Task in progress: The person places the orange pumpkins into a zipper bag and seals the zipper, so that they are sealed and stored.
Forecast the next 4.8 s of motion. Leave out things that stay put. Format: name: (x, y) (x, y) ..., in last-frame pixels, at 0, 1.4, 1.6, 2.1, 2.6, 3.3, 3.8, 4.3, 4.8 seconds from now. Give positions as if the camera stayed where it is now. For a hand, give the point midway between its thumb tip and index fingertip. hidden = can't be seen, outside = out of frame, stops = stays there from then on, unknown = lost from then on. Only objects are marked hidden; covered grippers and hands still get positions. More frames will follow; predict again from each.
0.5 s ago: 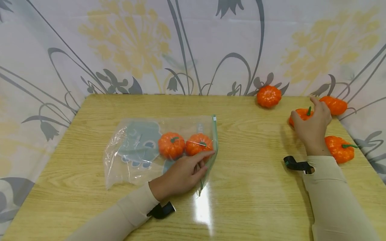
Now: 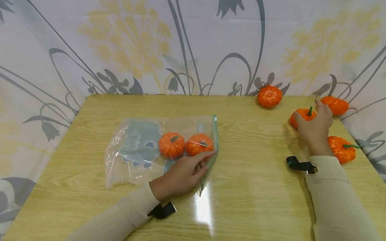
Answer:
small orange pumpkin: (302, 118) (298, 119) (296, 118) (289, 119) (284, 119) (269, 118) (255, 122) (244, 128) (235, 133)
right hand: (307, 105) (300, 113) (297, 113) (290, 113) (284, 116) (267, 114) (253, 119) (242, 125) (233, 131)

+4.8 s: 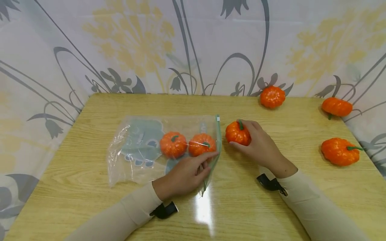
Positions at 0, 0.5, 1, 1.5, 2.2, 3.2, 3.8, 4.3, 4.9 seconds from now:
small orange pumpkin: (238, 133) (232, 139) (231, 141) (228, 143) (224, 145) (218, 144) (215, 144) (209, 144) (206, 145)
small orange pumpkin: (203, 145) (203, 145) (203, 145) (199, 146) (197, 147) (192, 150) (189, 150) (184, 150) (180, 150)
small orange pumpkin: (174, 145) (174, 145) (174, 145) (174, 145) (170, 145) (167, 142) (165, 141) (162, 138) (160, 136)
right hand: (236, 131) (229, 138) (226, 140) (224, 142) (221, 146) stops

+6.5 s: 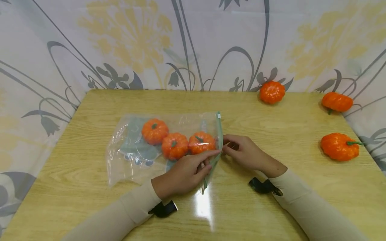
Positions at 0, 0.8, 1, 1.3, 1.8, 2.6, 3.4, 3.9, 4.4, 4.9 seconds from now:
right hand: (220, 145) (226, 139) (228, 137) (237, 126) (248, 115) (256, 100) (261, 90) (264, 90) (267, 94) (265, 96)

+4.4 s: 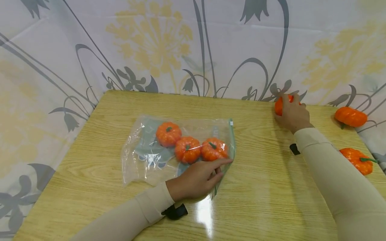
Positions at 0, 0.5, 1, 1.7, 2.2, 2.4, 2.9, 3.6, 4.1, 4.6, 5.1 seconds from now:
small orange pumpkin: (286, 105) (283, 109) (276, 114) (264, 125) (255, 138) (254, 139) (251, 140) (246, 144) (244, 145) (242, 146) (235, 148)
small orange pumpkin: (188, 150) (188, 150) (188, 150) (188, 150) (188, 150) (188, 150) (188, 150) (188, 150) (188, 150) (186, 149) (180, 148)
right hand: (280, 105) (278, 107) (273, 112) (262, 123) (257, 132) (256, 134) (254, 134) (250, 141) (248, 142) (246, 144) (243, 149)

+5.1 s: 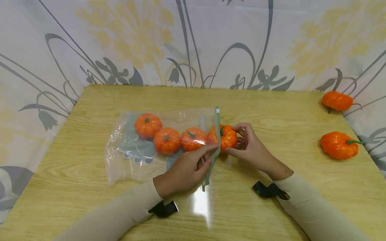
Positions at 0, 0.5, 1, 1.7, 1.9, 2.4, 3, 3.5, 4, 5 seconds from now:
small orange pumpkin: (194, 140) (192, 140) (189, 142) (186, 143) (185, 144) (183, 145) (182, 145) (182, 145) stops
small orange pumpkin: (223, 138) (220, 140) (218, 143) (216, 142) (214, 141) (213, 140) (212, 140) (209, 139) (205, 135) (205, 134)
small orange pumpkin: (167, 141) (164, 141) (162, 141) (159, 142) (157, 143) (156, 143) (155, 144) (154, 144) (150, 146) (150, 146)
small orange pumpkin: (148, 126) (146, 125) (145, 125) (142, 125) stops
right hand: (231, 138) (230, 142) (227, 146) (224, 144) (223, 142) (224, 143) stops

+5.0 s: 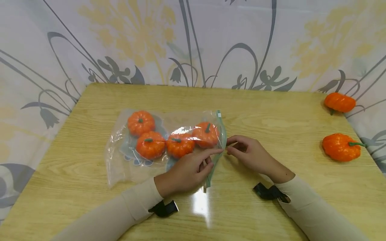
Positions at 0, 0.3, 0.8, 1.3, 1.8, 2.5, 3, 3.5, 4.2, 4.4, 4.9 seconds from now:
small orange pumpkin: (180, 145) (180, 145) (178, 141) stops
small orange pumpkin: (206, 135) (206, 135) (203, 129) (201, 125) (202, 126) stops
small orange pumpkin: (341, 147) (341, 147) (341, 147) (341, 147) (341, 147) (341, 147) (341, 147) (339, 146) (323, 141) (313, 138) (274, 133)
left hand: (220, 157) (219, 156) (214, 151) (212, 153) (214, 153) (215, 155) stops
right hand: (226, 145) (228, 145) (228, 144) (229, 145) (246, 133) (305, 121) (332, 126) (336, 132) (318, 135) (308, 131) (274, 129)

